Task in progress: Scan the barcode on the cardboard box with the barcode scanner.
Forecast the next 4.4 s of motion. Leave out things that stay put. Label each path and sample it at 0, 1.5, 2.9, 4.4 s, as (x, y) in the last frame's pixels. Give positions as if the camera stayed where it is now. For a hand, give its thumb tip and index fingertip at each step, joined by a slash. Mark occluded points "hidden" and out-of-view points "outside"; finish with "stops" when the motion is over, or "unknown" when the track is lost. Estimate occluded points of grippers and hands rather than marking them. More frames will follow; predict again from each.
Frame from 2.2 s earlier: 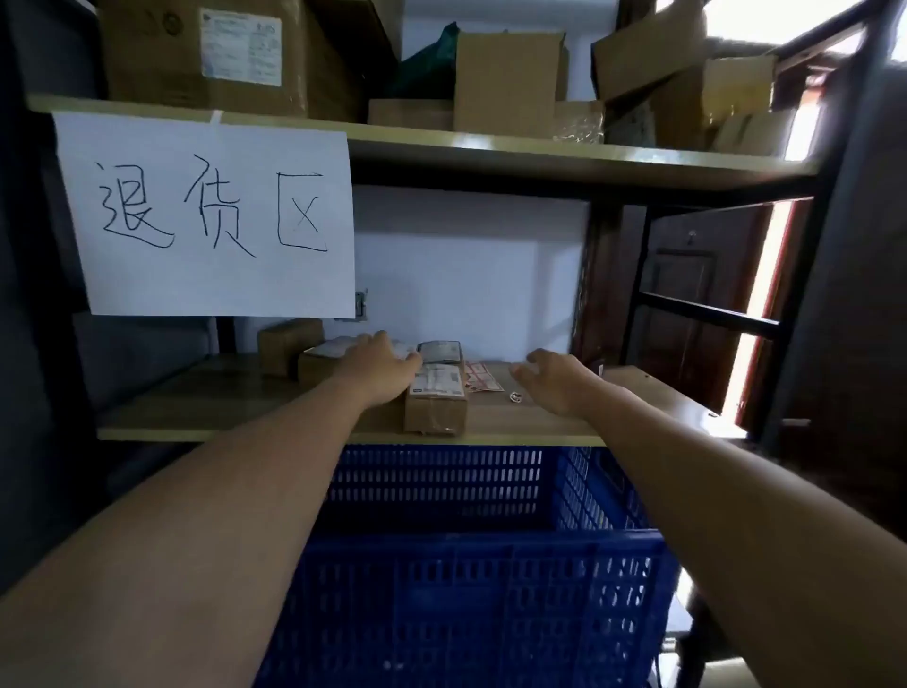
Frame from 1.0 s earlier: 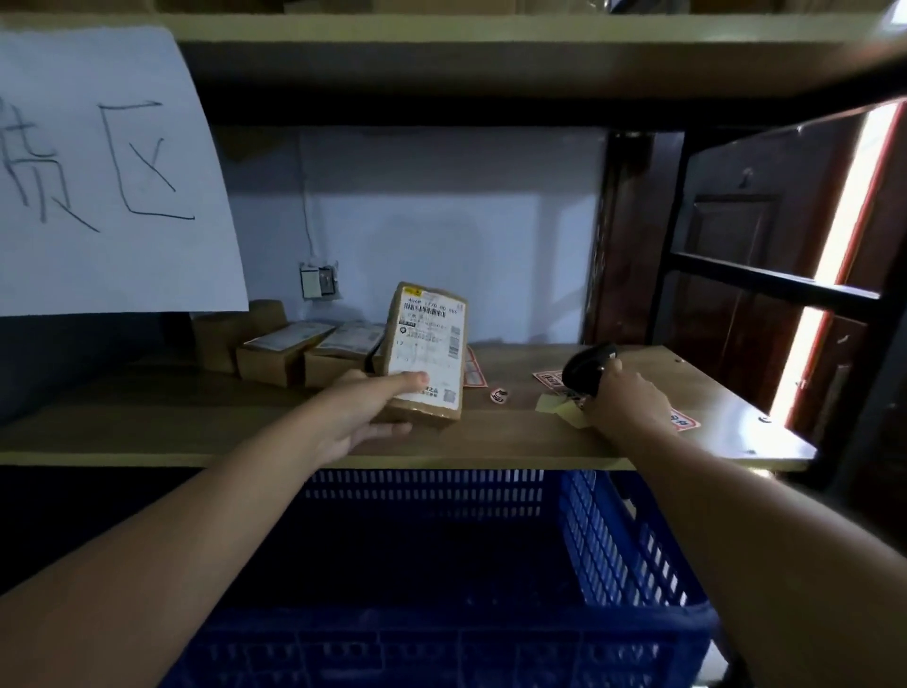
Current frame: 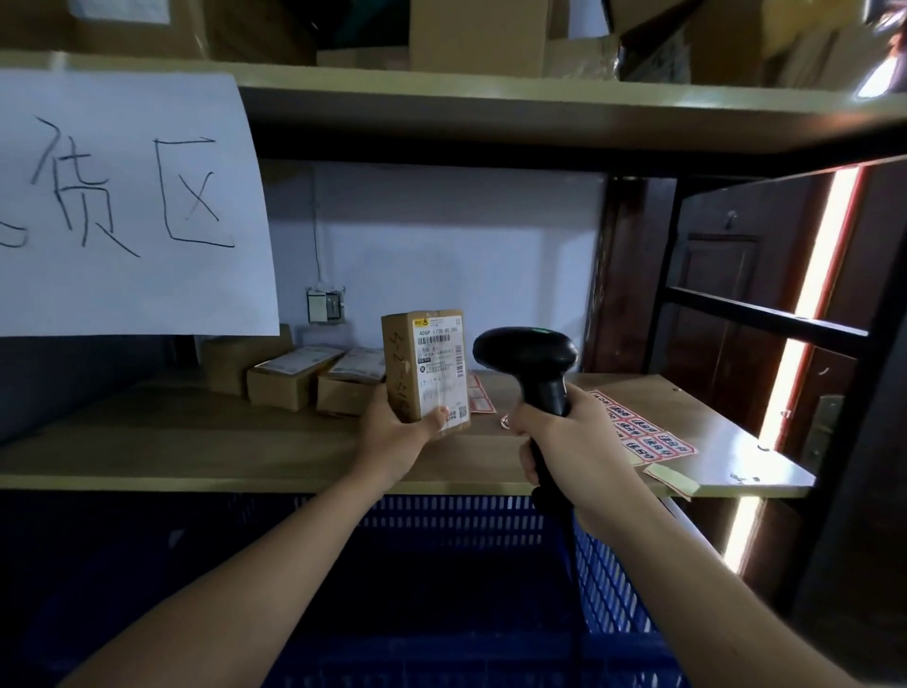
small cardboard box with shipping label: (427, 370) (444, 376) (449, 361) (441, 369)
black handheld barcode scanner: (537, 390) (532, 394) (534, 418) (513, 422)
left hand: (446, 409)/(418, 382) (451, 411)/(416, 366) (440, 402)/(418, 355) (436, 406)/(412, 361)
right hand: (514, 419)/(529, 419) (508, 420)/(520, 423) (493, 447)/(504, 449) (484, 451)/(492, 450)

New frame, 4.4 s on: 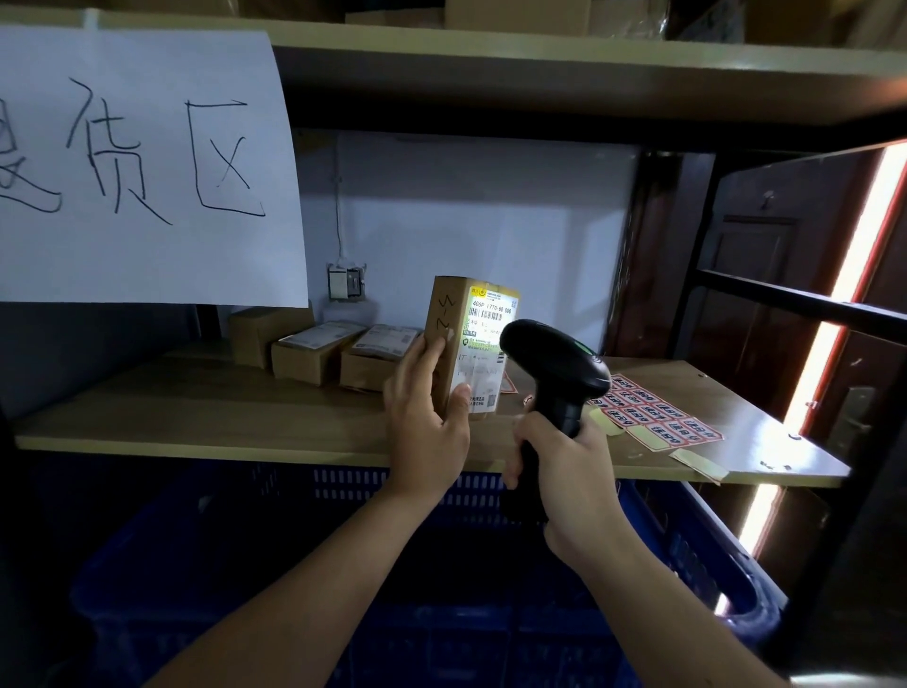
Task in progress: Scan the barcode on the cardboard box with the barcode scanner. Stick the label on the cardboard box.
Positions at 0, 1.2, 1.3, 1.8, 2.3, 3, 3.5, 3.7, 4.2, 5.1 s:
small cardboard box with shipping label: (471, 345) (449, 364) (453, 366) (456, 367) (455, 368) (452, 365) (474, 352) (479, 347) (464, 351) (457, 354)
black handheld barcode scanner: (554, 397) (618, 377) (619, 379) (622, 379) (640, 398) stops
red-bordered sticker label: (527, 401) (527, 401) (527, 401) (527, 401) (527, 401) (521, 361) (475, 353) (483, 354) (492, 364) (472, 363)
left hand: (463, 383)/(439, 337) (437, 379)/(420, 355) (440, 380)/(424, 355) (445, 382)/(429, 352) (444, 382)/(425, 354) (437, 383)/(423, 345) (459, 378)/(441, 340) (463, 378)/(444, 335) (448, 376)/(431, 336) (441, 385)/(422, 347)
right hand: (513, 428)/(521, 428) (615, 399)/(631, 383) (613, 399)/(632, 383) (614, 399)/(638, 377) (566, 366)/(563, 374) (540, 365)/(533, 368) (486, 355)/(490, 342) (494, 353)/(496, 342) (499, 352)/(503, 351) (486, 367)/(486, 367)

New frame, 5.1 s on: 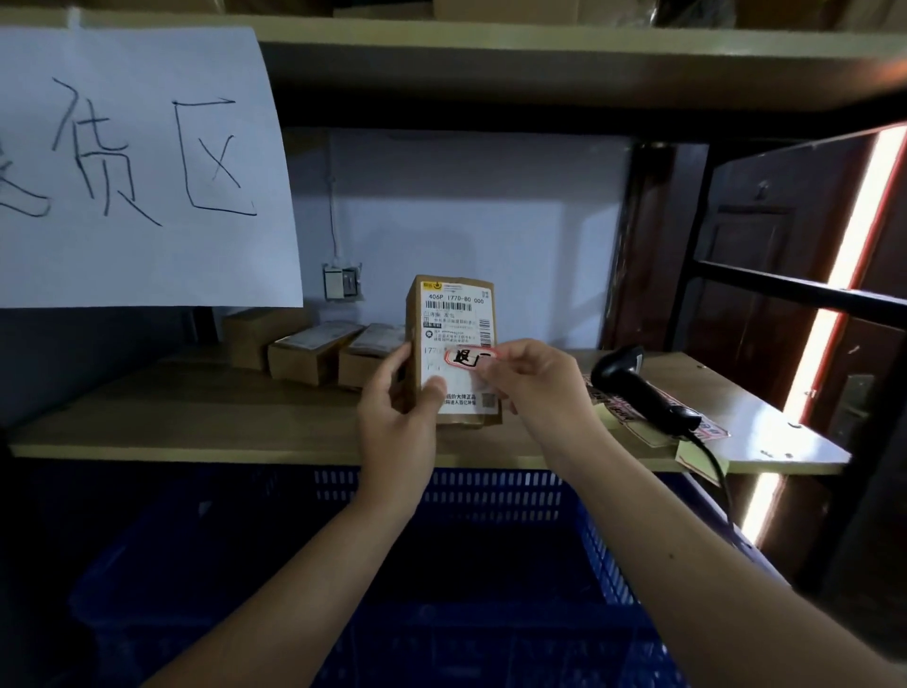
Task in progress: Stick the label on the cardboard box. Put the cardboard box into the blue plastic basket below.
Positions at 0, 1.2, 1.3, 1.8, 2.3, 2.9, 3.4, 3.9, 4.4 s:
small cardboard box with shipping label: (453, 349) (453, 365) (460, 360) (457, 371) (474, 392) (467, 524) (480, 586) stops
red-bordered sticker label: (469, 357) (455, 376) (463, 373) (466, 390) (484, 407) (482, 551) (485, 594) stops
left hand: (439, 381)/(419, 344) (440, 396)/(418, 356) (447, 396)/(421, 351) (452, 370)/(443, 360) (488, 420)/(460, 378) (448, 537)/(423, 484) (425, 543)/(419, 523) (441, 402)/(444, 404) (414, 386)/(381, 350)
right hand: (484, 362)/(484, 362) (458, 370)/(511, 334) (463, 365)/(521, 334) (465, 379)/(494, 336) (487, 374)/(492, 357) (460, 519)/(447, 460) (456, 551)/(440, 510) (451, 408)/(450, 418) (479, 374)/(495, 354)

